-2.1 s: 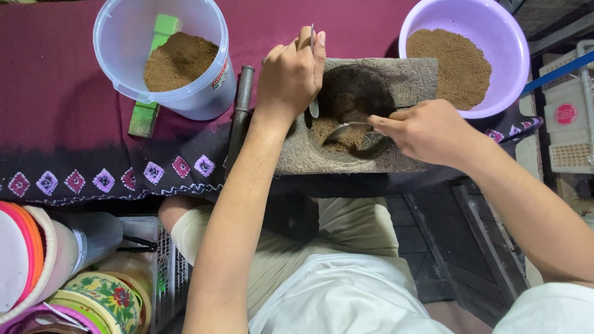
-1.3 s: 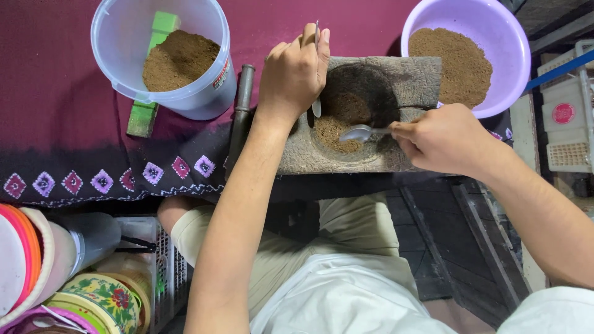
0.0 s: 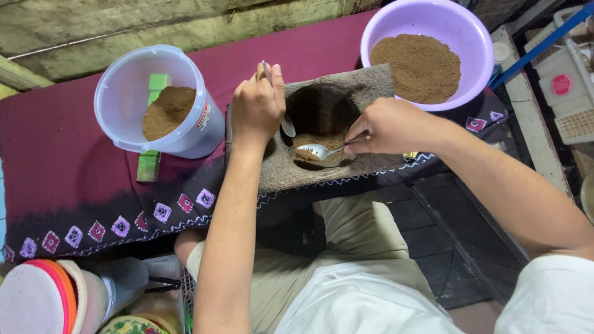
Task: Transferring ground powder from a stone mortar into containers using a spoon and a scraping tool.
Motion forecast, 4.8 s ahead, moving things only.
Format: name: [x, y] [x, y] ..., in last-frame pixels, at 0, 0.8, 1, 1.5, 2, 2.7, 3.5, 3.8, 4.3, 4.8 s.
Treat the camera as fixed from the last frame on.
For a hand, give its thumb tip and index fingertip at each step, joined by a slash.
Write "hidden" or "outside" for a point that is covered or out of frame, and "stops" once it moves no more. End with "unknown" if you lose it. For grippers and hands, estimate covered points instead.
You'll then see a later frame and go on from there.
metal spoon: [332, 150] [447, 51] [439, 52] [319, 118] [334, 133] [324, 109] [337, 137] [342, 125] [347, 141] [339, 150]
metal scraping spoon: [282, 114] [282, 114] [282, 114] [277, 123] [277, 126] [278, 124] [278, 124] [278, 126] [278, 130] [278, 131]
right hand: [350, 149]/[348, 145] [460, 56]/[455, 63] [445, 51]/[440, 60] [340, 123]/[342, 116] [360, 136]/[343, 126] [348, 118]/[341, 106] [364, 137]/[352, 128] [371, 127]/[362, 121] [377, 146]/[369, 139] [360, 152]/[368, 150]

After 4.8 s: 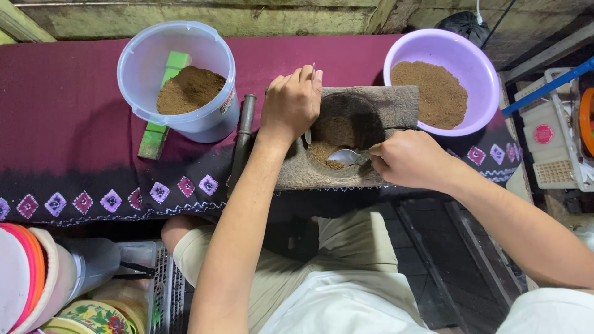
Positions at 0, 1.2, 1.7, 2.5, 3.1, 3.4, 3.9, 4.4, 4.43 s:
metal spoon: [358, 156] [360, 159] [470, 81] [358, 118] [343, 129] [346, 143] [351, 137] [347, 144] [349, 143]
metal scraping spoon: [308, 127] [315, 117] [318, 116] [308, 123] [305, 125] stops
left hand: [323, 75]/[314, 85] [316, 71]/[304, 90] [318, 72]/[304, 93] [318, 69]/[311, 89] [314, 69]/[312, 82] [314, 69]/[312, 83] [313, 70]/[312, 84] stops
right hand: [379, 161]/[386, 161] [370, 154]/[374, 154] [482, 84]/[474, 83] [384, 127]/[386, 123] [374, 134]/[352, 125] [377, 143]/[353, 133] [381, 142]/[358, 129] [376, 145]/[354, 133] [374, 142]/[355, 131]

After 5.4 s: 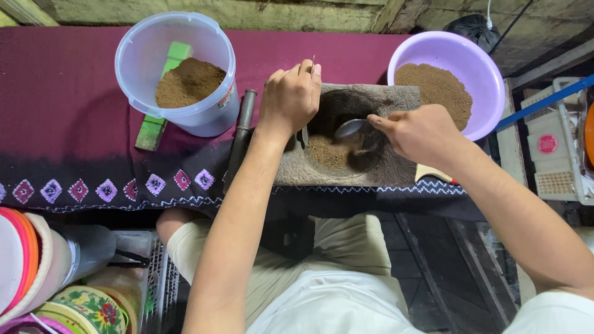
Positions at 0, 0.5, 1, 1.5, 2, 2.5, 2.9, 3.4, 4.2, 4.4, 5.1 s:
metal spoon: [363, 122] [367, 141] [353, 156] [350, 160] [354, 159] [485, 58] [513, 45] [340, 115] [347, 145] [342, 136] [356, 155]
right hand: [390, 135]/[370, 120] [401, 150]/[383, 139] [375, 161]/[380, 162] [368, 162]/[375, 163] [368, 161]/[367, 157] [493, 70]/[490, 67] [523, 68]/[522, 56] [369, 138]/[350, 117] [386, 144]/[356, 140] [383, 141]/[352, 135] [385, 159]/[370, 155]

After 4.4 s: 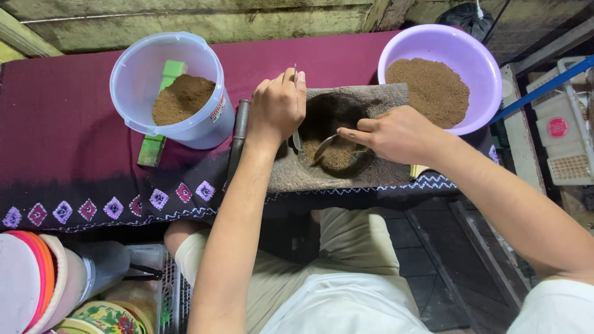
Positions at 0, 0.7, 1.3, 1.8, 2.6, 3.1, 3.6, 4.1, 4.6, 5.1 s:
metal spoon: [333, 137] [350, 155] [346, 164] [455, 54] [342, 108] [356, 130] [348, 125] [334, 142] [329, 118] [337, 113]
right hand: [374, 139]/[344, 135] [378, 157]/[363, 154] [367, 155]/[363, 161] [472, 61]/[465, 58] [378, 123]/[351, 107] [402, 140]/[363, 128] [384, 143]/[354, 134] [349, 159]/[343, 151] [352, 142]/[333, 135] [359, 138]/[340, 131]

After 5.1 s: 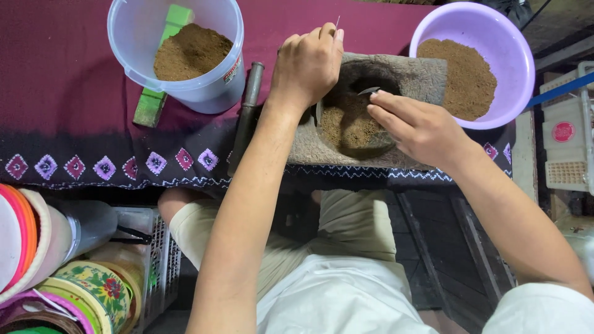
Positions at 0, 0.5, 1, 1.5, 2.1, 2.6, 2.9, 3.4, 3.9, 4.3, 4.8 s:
metal spoon: [371, 91] [382, 113] [368, 86] [353, 100] [337, 105] [359, 111] [342, 118] [347, 113] [374, 116] [384, 115] [371, 129]
metal scraping spoon: [319, 104] [318, 107] [318, 110] [318, 111] [316, 108] [323, 102] [324, 97] [327, 91] [323, 95] [320, 98] [319, 99]
rectangular stone mortar: [364, 109] [362, 110] [363, 113] [363, 115] [360, 112] [369, 108] [372, 103] [372, 99] [368, 100] [363, 101] [360, 104]
right hand: [390, 122]/[373, 111] [405, 137]/[380, 123] [375, 112]/[367, 95] [352, 129]/[347, 110] [352, 139]/[338, 116] [380, 138]/[364, 122] [372, 147]/[352, 131] [379, 132]/[360, 124] [398, 127]/[389, 123] [404, 123]/[401, 124] [386, 141]/[381, 140]

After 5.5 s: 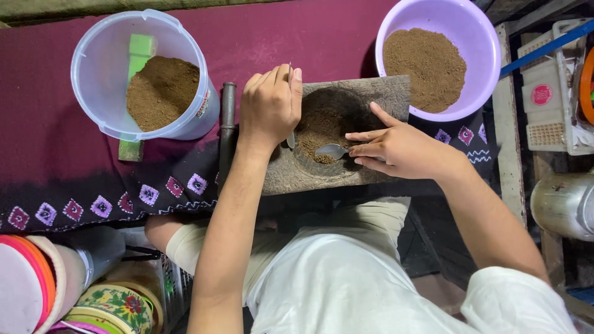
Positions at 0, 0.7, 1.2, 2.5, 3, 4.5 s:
metal spoon: [344, 151] [343, 143] [345, 155] [443, 15] [323, 22] [322, 39]
metal scraping spoon: [291, 132] [293, 129] [294, 129] [300, 129] [291, 88] [333, 157]
left hand: [297, 72]/[294, 91] [298, 71]/[293, 93] [301, 71]/[293, 93] [307, 73]/[294, 94] [318, 99]/[295, 101] [326, 150]/[342, 138]
right hand: [357, 159]/[350, 156] [380, 152]/[369, 142] [387, 149]/[363, 148] [462, 32]/[444, 40] [340, 30]/[336, 31] [329, 30]/[340, 33]

